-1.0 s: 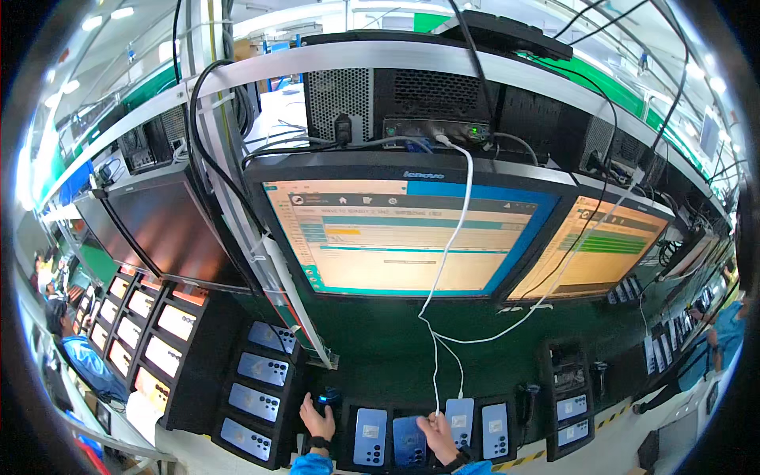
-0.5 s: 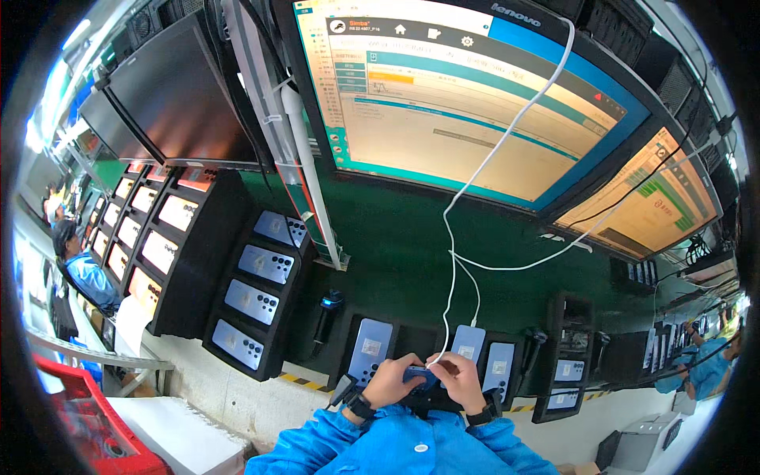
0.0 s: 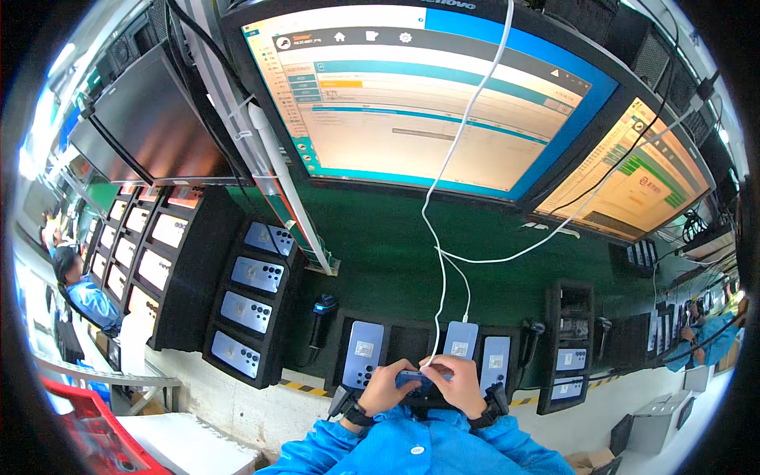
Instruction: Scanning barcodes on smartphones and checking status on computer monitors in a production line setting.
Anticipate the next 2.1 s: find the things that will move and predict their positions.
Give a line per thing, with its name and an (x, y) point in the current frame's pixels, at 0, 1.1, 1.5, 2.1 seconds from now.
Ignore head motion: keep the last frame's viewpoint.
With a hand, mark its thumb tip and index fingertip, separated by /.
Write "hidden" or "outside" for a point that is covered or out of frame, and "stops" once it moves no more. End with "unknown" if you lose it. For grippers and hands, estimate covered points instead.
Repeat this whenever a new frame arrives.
blue smartphone: (412, 379) (408, 348) (422, 349) (420, 267)
blue smartphone: (460, 342) (445, 369) (457, 365) (453, 285)
white USB cable: (442, 170) (463, 148) stops
second white USB cable: (528, 249) (519, 247) (586, 306) (554, 269)
black tray of smartphones: (425, 350) (425, 350) (434, 359) (433, 286)
left hand: (421, 384)/(416, 372) (346, 361)/(335, 341) (343, 370)/(333, 359) (356, 298)/(350, 286)
right hand: (424, 371)/(424, 365) (451, 331)/(453, 326) (516, 377)/(524, 382) (517, 310)/(523, 311)

